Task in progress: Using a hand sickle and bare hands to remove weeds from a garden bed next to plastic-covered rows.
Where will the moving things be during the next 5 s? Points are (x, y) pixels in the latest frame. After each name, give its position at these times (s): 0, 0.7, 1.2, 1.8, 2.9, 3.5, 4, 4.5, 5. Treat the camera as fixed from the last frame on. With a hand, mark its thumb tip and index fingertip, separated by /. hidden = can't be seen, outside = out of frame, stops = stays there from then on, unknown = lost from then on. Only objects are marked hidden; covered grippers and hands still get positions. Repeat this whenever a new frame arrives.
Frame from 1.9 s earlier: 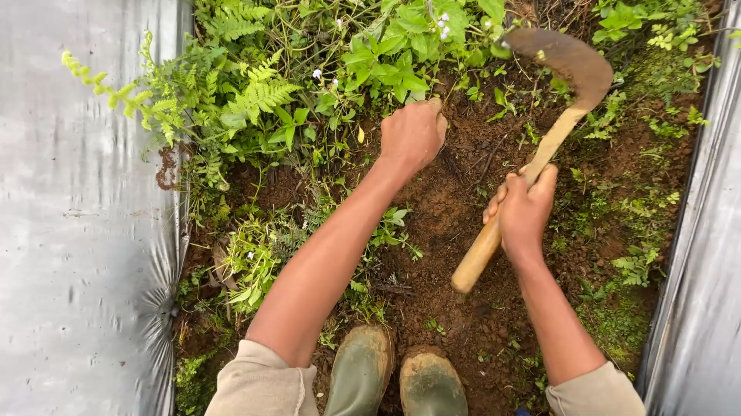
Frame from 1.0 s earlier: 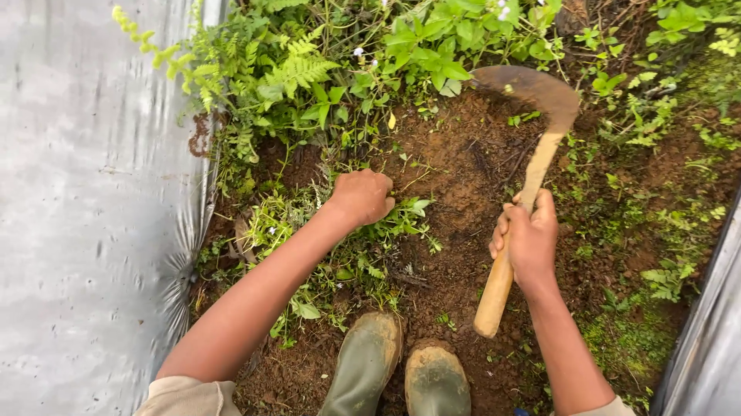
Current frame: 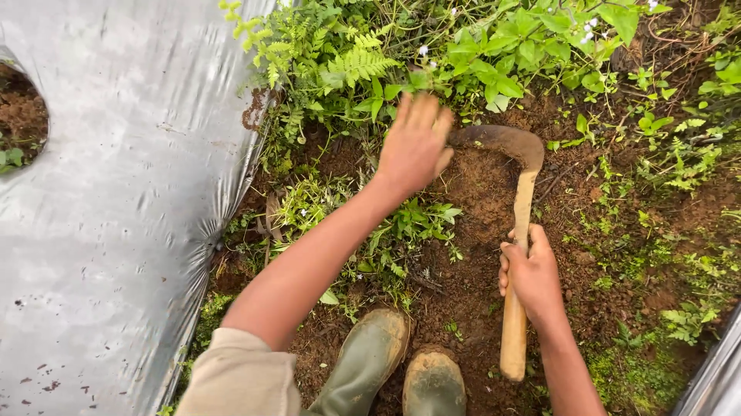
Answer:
sickle with wooden handle: (523, 206) (556, 152) (587, 151) (543, 167) (478, 171) (479, 178) (472, 220) (461, 207) (472, 235)
left hand: (453, 146)/(447, 114) (426, 132)/(416, 134) (426, 133)/(419, 141) (414, 179)/(408, 197) (395, 147)/(388, 148) (392, 170)/(395, 165) (374, 195)/(380, 196) (382, 209)/(379, 214) (399, 202)/(385, 196)
right hand: (508, 245)/(507, 234) (513, 210)/(515, 194) (518, 200)/(527, 183) (511, 221)/(506, 212) (468, 210)/(466, 206) (470, 221)/(469, 216) (467, 257)/(465, 254) (455, 240)/(452, 240) (472, 267)/(469, 265)

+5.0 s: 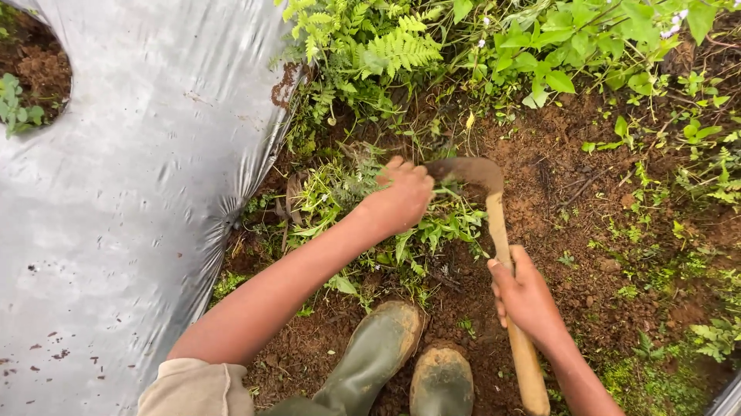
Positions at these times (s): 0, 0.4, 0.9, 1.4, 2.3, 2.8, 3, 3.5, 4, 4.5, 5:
sickle with wooden handle: (499, 235) (561, 184) (531, 176) (544, 175) (510, 167) (505, 191) (488, 198) (498, 223) (594, 207) (589, 210) (572, 204)
left hand: (425, 194)/(410, 187) (454, 167)/(450, 107) (444, 176)/(418, 158) (451, 127)/(433, 111) (421, 153)/(419, 153) (410, 181)/(400, 187) (409, 183)/(396, 187) (407, 199)/(406, 195) (457, 171)/(447, 169) (470, 141)/(495, 125) (473, 90)/(493, 51)
right hand: (497, 267)/(492, 264) (535, 227)/(531, 221) (509, 212)/(504, 207) (521, 218)/(521, 212) (492, 213)/(490, 206) (493, 228)/(487, 224) (482, 221)/(476, 223) (500, 253)/(496, 245) (572, 241)/(571, 231) (575, 241)/(569, 229) (553, 236)/(554, 224)

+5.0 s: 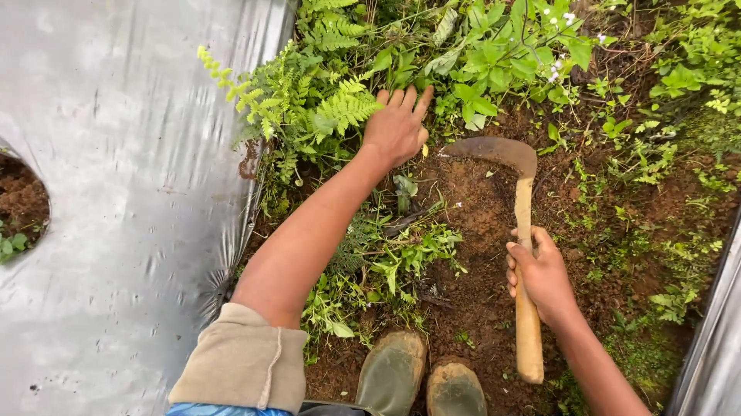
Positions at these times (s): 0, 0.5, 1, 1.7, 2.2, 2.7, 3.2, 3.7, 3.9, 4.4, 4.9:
sickle with wooden handle: (523, 214) (536, 155) (556, 129) (521, 154) (523, 138) (510, 152) (499, 180) (512, 180) (545, 156) (492, 182) (482, 191)
bunch of leafy green weeds: (399, 98) (402, 104) (401, 104) (398, 113) (392, 119) (396, 121) (395, 125) (392, 132) (391, 133) (387, 137) (383, 144)
left hand: (419, 127)/(427, 91) (411, 123)/(411, 109) (409, 123)/(409, 115) (404, 132)/(402, 130) (403, 138)/(397, 135) (411, 139)/(402, 140) (408, 146)/(398, 151) (402, 154)/(396, 160) (402, 154)/(394, 161) (401, 156)/(392, 156) (393, 166)/(384, 170)
right hand: (514, 245)/(513, 233) (511, 209)/(520, 183) (514, 189)/(518, 168) (503, 207)/(506, 189) (499, 195)/(503, 173) (489, 204)/(491, 188) (488, 221)/(488, 209) (497, 226)/(497, 214) (499, 210)/(503, 195) (480, 223)/(477, 212) (478, 234)/(477, 226)

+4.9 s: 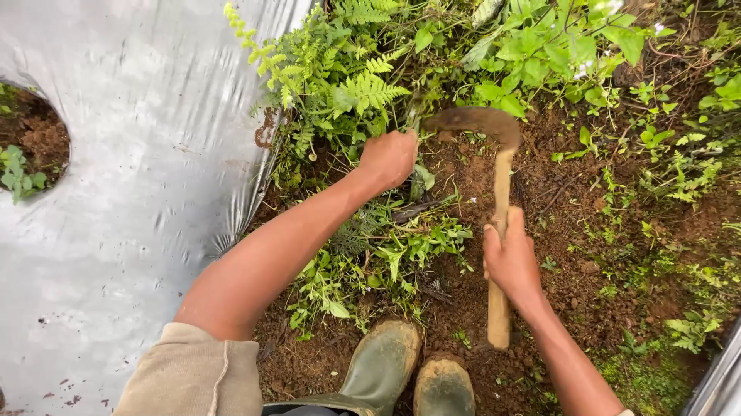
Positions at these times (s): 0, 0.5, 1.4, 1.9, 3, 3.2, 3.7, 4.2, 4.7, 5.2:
sickle with wooden handle: (502, 187) (501, 194) (479, 220) (509, 169) (451, 230) (456, 240) (511, 217) (506, 229) (506, 230) (519, 231)
bunch of leafy green weeds: (405, 127) (404, 138) (404, 173) (401, 191) (368, 207) (366, 213) (372, 229) (372, 229) (372, 229) hidden
left hand: (413, 152)/(404, 156) (413, 164)/(404, 167) (415, 190)/(408, 199) (415, 205)/(404, 214) (390, 219)/(376, 232) (377, 212)/(364, 229) (351, 198)/(356, 162) (373, 196)/(357, 168) (373, 190)/(371, 164) (426, 211)/(423, 199)
right hand: (492, 232)/(491, 223) (497, 238)/(494, 230) (478, 248)/(475, 242) (491, 207)/(488, 203) (457, 253)/(456, 253) (466, 271)/(465, 265) (507, 259)/(507, 246) (506, 269)/(509, 255) (502, 267)/(507, 253) (516, 270)/(519, 256)

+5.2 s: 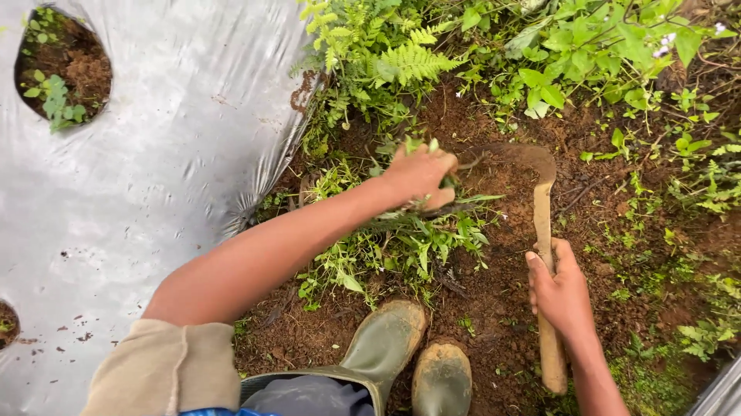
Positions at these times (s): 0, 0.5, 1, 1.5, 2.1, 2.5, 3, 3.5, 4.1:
sickle with wooden handle: (542, 222) (548, 186) (464, 233) (552, 217) (597, 186) (586, 155) (534, 147) (517, 127) (493, 117)
light green fern clump: (365, 54) (365, 54) (365, 54) (365, 54) (365, 54) (359, 23) (360, 35) (329, 80) (307, 154)
left hand: (450, 193)/(447, 182) (427, 183)/(417, 166) (401, 192)/(385, 200) (421, 184)/(406, 161) (461, 137)/(457, 152) (360, 135)/(384, 75) (351, 125)/(371, 86) (351, 128)/(363, 111) (350, 122)/(343, 115)
right hand: (535, 259)/(538, 247) (531, 214)/(527, 209) (466, 255)/(463, 248) (544, 248)/(542, 249) (588, 229)/(591, 211) (587, 208)/(601, 192) (534, 191)/(537, 186) (516, 163)/(512, 149) (493, 158)/(488, 141)

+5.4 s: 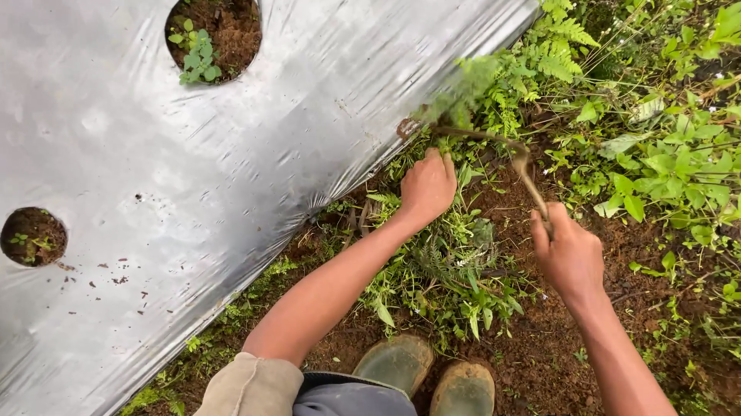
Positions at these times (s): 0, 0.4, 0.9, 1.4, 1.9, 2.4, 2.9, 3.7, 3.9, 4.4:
sickle with wooden handle: (528, 183) (518, 192) (517, 193) (509, 194) (530, 193) (520, 197) (519, 207) (608, 204) (610, 215) (598, 224)
light green fern clump: (399, 194) (399, 194) (398, 196) (399, 194) (397, 195) (429, 205) (432, 208) (473, 224) (471, 215) (471, 215)
left hand: (448, 155)/(445, 163) (447, 164)/(438, 162) (450, 166)/(439, 162) (451, 168)/(440, 165) (449, 170)/(437, 169) (466, 198)/(458, 200) (471, 212)/(461, 212) (518, 248)/(490, 220) (433, 169)/(473, 137) (433, 164)/(442, 151)
right hand: (537, 217)/(543, 231) (535, 220)/(537, 224) (531, 220)/(538, 225) (517, 218)/(524, 223) (542, 220)/(547, 225) (535, 221)/(539, 224) (529, 235)/(536, 243) (586, 240)/(587, 255) (588, 248)/(594, 268) (585, 259)/(576, 263)

